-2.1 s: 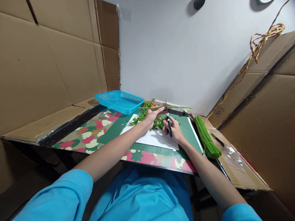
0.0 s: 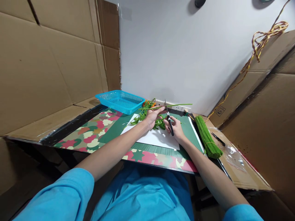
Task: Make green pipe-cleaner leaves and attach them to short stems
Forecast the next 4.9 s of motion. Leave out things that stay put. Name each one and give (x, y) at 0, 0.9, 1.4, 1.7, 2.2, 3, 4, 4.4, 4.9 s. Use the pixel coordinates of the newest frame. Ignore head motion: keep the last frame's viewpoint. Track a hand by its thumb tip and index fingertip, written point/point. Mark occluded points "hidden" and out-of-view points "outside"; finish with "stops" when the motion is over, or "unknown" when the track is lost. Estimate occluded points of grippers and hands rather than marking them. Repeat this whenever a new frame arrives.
black-handled scissors: (168, 117) (172, 116) (167, 117) (163, 118) (163, 121) (167, 131) stops
single green pipe cleaner: (165, 106) (169, 105) (166, 109) (163, 111) (150, 106) (150, 104) (166, 112) (167, 117) (168, 118)
left hand: (165, 108)/(164, 106) (159, 103)/(157, 105) (155, 100)/(155, 104) (156, 100)/(157, 103) (138, 98)/(141, 101) (147, 97)/(148, 101) (169, 107)/(165, 114) (173, 112)/(168, 118) (173, 113)/(168, 118)
right hand: (164, 121)/(166, 121) (166, 118)/(168, 118) (165, 123)/(165, 117) (164, 125)/(162, 117) (170, 127)/(165, 116) (169, 123)/(167, 119) (170, 115)/(169, 118) (174, 113)/(172, 116) (176, 114)/(175, 114)

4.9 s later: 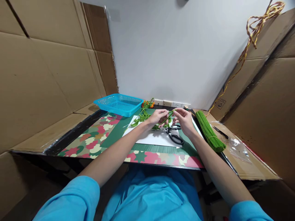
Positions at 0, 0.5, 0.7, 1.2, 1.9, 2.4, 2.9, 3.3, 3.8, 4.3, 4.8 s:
single green pipe cleaner: (167, 117) (167, 118) (167, 119) (168, 118) (170, 113) (173, 113) (173, 113) (174, 113) (173, 114) (172, 124) (170, 127)
left hand: (171, 111)/(167, 117) (173, 115)/(172, 119) (174, 115)/(172, 121) (171, 115)/(171, 121) (168, 114)/(163, 119) (170, 115)/(163, 119) (168, 114)/(164, 119) (168, 112)/(164, 119) (169, 112)/(167, 121) (178, 121)/(174, 123) (176, 118)/(173, 118)
right hand: (174, 111)/(173, 112) (173, 111)/(176, 113) (174, 110)/(176, 113) (175, 110)/(176, 112) (180, 108)/(181, 109) (184, 106)/(185, 108) (186, 105)/(187, 107) (187, 105)/(188, 107) (186, 105)/(187, 108) (177, 110)/(177, 114) (172, 113)/(174, 116)

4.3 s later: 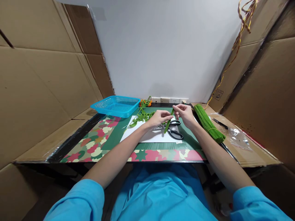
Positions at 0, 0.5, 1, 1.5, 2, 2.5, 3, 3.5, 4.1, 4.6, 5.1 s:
single green pipe cleaner: (170, 121) (168, 123) (168, 121) (166, 112) (162, 127) (162, 121) (167, 106) (166, 115) (168, 114) (164, 107) (164, 111)
left hand: (175, 117)/(172, 119) (173, 114)/(171, 115) (172, 113)/(169, 114) (152, 99)/(152, 102) (163, 104)/(163, 109) (154, 101)/(155, 104) (148, 102)/(145, 102) (148, 100)/(149, 102) (169, 111)/(167, 114) (162, 105)/(162, 109) (166, 110)/(164, 111)
right hand: (173, 106)/(174, 110) (168, 110)/(171, 113) (169, 110)/(171, 111) (181, 102)/(182, 105) (173, 107)/(175, 109) (177, 106)/(182, 109) (187, 103)/(191, 108) (185, 102)/(188, 106) (190, 99)/(192, 103) (188, 99)/(191, 104) (183, 99)/(185, 103)

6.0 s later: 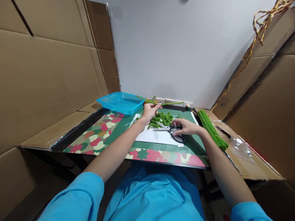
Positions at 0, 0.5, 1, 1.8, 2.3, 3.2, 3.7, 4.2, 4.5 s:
black-handled scissors: (169, 129) (172, 130) (172, 122) (167, 115) stops
single green pipe cleaner: (161, 105) (160, 105) (157, 104) (159, 99) (160, 100) (163, 102) (163, 103) (166, 107) (166, 107)
left hand: (163, 104)/(161, 107) (161, 101)/(160, 106) (158, 100)/(157, 104) (161, 97)/(159, 102) (162, 98)/(160, 103) (165, 101)/(163, 106) (166, 102)/(164, 106) (168, 104)/(165, 108) (168, 104)/(166, 109)
right hand: (173, 135)/(171, 126) (181, 134)/(173, 123) (181, 124)/(174, 117) (165, 120)/(164, 117) (163, 120)/(163, 117) (164, 119)/(163, 116) stops

